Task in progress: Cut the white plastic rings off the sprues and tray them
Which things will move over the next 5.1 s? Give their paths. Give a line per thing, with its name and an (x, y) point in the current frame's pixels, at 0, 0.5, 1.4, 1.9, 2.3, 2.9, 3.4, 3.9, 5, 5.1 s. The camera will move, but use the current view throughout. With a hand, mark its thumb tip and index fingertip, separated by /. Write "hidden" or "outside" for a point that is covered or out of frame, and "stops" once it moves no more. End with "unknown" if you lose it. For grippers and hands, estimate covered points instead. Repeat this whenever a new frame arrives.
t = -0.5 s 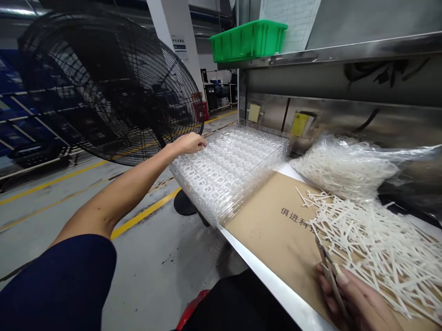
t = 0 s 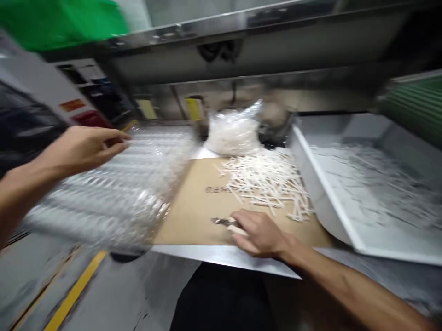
cutting pliers with cream handles: (229, 224) (224, 231) (229, 227) (230, 223) (231, 228) (235, 230) (238, 220) stops
white plastic sprue: hidden hidden (342, 144) (234, 180) (226, 206) (223, 204) (223, 197) (232, 198) (234, 200) (235, 200)
white plastic ring: hidden hidden hidden hidden (234, 206) (232, 199) (229, 191) (232, 191) (235, 194) (235, 193)
right hand: (234, 235)/(232, 226) (230, 245)/(231, 225) (233, 240)/(235, 223) (235, 235)/(237, 220) (236, 237)/(236, 222) (238, 239)/(236, 225) (241, 228)/(236, 217) (237, 220)/(241, 235) stops

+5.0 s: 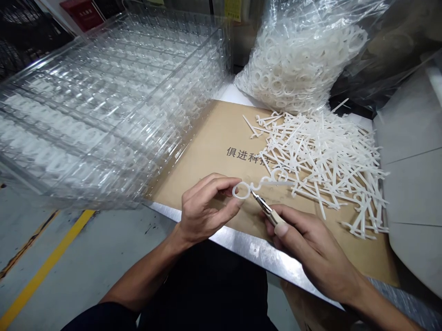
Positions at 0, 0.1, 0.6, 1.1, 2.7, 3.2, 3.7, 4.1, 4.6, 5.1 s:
cutting pliers with cream handles: (271, 213) (271, 213) (271, 213) (270, 213) (275, 214) (266, 226) (257, 239) (249, 250) (245, 262) (248, 251)
white plastic sprue: (267, 180) (267, 180) (269, 181) (269, 183) (283, 196) (283, 196) (283, 196) (283, 196) (286, 200) (257, 185)
white plastic ring: (242, 190) (243, 191) (244, 192) (244, 192) (234, 205) outside hidden hidden hidden hidden
white plastic ring: (278, 175) (278, 175) (280, 177) (279, 178) hidden hidden hidden hidden hidden (247, 177)
left hand: (242, 195)/(243, 184) (243, 196)/(245, 185) (244, 197)/(245, 185) (244, 198)/(246, 186) (231, 211)/(232, 198) outside (19, 65)/(40, 60) (276, 212)/(290, 199) (303, 197)/(297, 197) (250, 180)/(262, 165)
right hand: (272, 218)/(268, 234) (273, 217)/(269, 235) (273, 217)/(272, 238) (273, 218)/(269, 240) (273, 221)/(274, 243) unknown

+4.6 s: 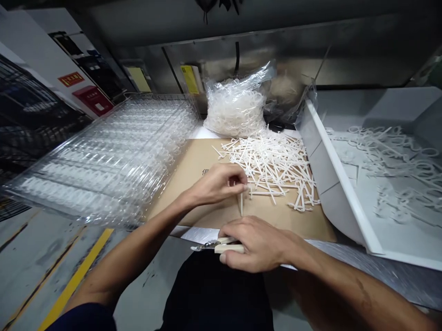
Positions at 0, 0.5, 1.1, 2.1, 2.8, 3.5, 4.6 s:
cutting pliers with cream handles: (218, 246) (220, 238) (224, 217) (229, 206) stops
white plastic sprue: (242, 195) (226, 191) (219, 183) (229, 185) (233, 187) (235, 188) (226, 180)
white plastic ring: hidden (214, 186) (201, 184) (206, 192) stops
left hand: (247, 189)/(244, 190) (216, 187)/(224, 176) (206, 187)/(206, 177) (210, 199)/(204, 185) (212, 202)/(207, 188) stops
right hand: (225, 258)/(228, 253) (225, 250)/(225, 246) (226, 224)/(225, 229) (228, 208)/(230, 222) (229, 207)/(231, 223) (229, 207)/(230, 223) (228, 208)/(234, 226)

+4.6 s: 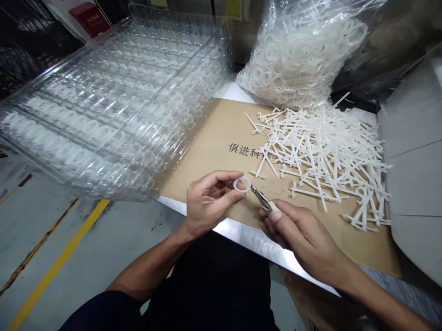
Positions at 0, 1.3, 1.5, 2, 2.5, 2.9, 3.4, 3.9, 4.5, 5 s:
cutting pliers with cream handles: (268, 205) (266, 207) (266, 207) (266, 206) (268, 205) (279, 198) (277, 199) (275, 200) (264, 209) (240, 229)
white plastic ring: (242, 184) (244, 187) (244, 187) (244, 186) (241, 184) (195, 216) (27, 67) (58, 72) hidden hidden
left hand: (247, 195)/(243, 175) (247, 197)/(244, 177) (247, 197)/(243, 177) (248, 196)/(243, 177) (245, 193)/(245, 174) (197, 216)/(210, 198) (48, 82)/(45, 69) (62, 84)/(74, 77) (136, 154)/(155, 136) (261, 168)/(250, 170)
right hand: (268, 208)/(268, 228) (267, 211)/(264, 228) (266, 209)/(262, 226) (267, 210)/(263, 227) (270, 210)/(267, 226) (277, 203)/(270, 208) (275, 204)/(271, 212) (272, 204)/(268, 207) (263, 218)/(257, 209) (245, 244)/(250, 223)

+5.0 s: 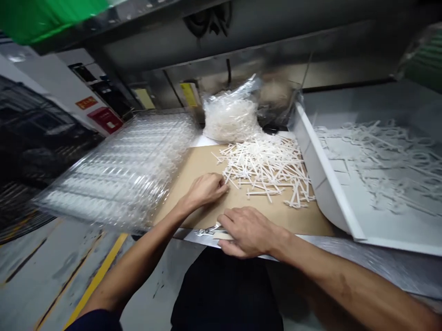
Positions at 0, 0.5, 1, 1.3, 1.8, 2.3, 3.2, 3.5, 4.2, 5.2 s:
cutting pliers with cream handles: (215, 233) (211, 237) (215, 221) (218, 219) (217, 218) (221, 216) (228, 212) (231, 205) stops
white plastic sprue: hidden hidden hidden hidden (349, 111) (217, 194) (209, 186) (215, 186) stops
white plastic ring: hidden hidden hidden hidden hidden hidden (200, 194) (207, 198) stops
left hand: (227, 185)/(221, 189) (262, 151)/(260, 145) (341, 171)/(337, 168) (327, 175)/(330, 169) (347, 128)/(340, 131) (208, 197)/(211, 191) (201, 197)/(201, 192) (210, 201)/(206, 193) stops
right hand: (220, 242)/(225, 228) (216, 244)/(222, 227) (218, 232)/(224, 218) (221, 229)/(226, 215) (220, 229)/(226, 213) (222, 227)/(229, 212) (231, 219)/(229, 208) (230, 210)/(228, 209) (227, 210)/(231, 220) (227, 210)/(232, 221)

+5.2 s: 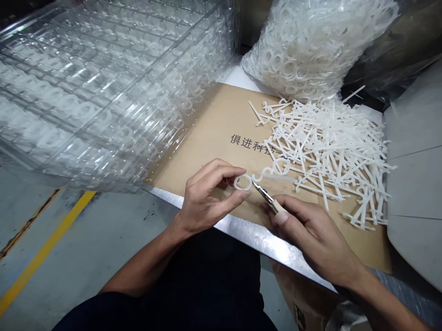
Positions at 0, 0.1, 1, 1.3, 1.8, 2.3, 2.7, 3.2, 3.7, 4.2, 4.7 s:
cutting pliers with cream handles: (272, 202) (272, 202) (273, 203) (272, 204) (271, 202) (270, 203) (270, 203) (270, 204) (273, 207) (277, 203) (268, 212)
white plastic ring: (243, 182) (243, 182) (243, 183) (244, 185) (244, 183) (244, 185) (245, 185) (245, 186) (247, 188) (211, 207) outside
left hand: (249, 191)/(248, 174) (249, 191)/(248, 174) (250, 193)/(250, 176) (250, 194)/(250, 177) (252, 195)/(247, 176) (254, 201)/(245, 178) (255, 202)/(245, 178) (254, 201)/(247, 178) (256, 205)/(247, 181) (223, 219)/(222, 194) outside
right hand: (272, 208)/(272, 223) (271, 208)/(271, 223) (272, 208)/(272, 224) (272, 210)/(270, 225) (270, 206)/(264, 219) (271, 208)/(266, 221) (270, 209)/(268, 224) (271, 210)/(269, 224) (270, 209)/(267, 222) (278, 216)/(273, 199) (272, 224)/(264, 206)

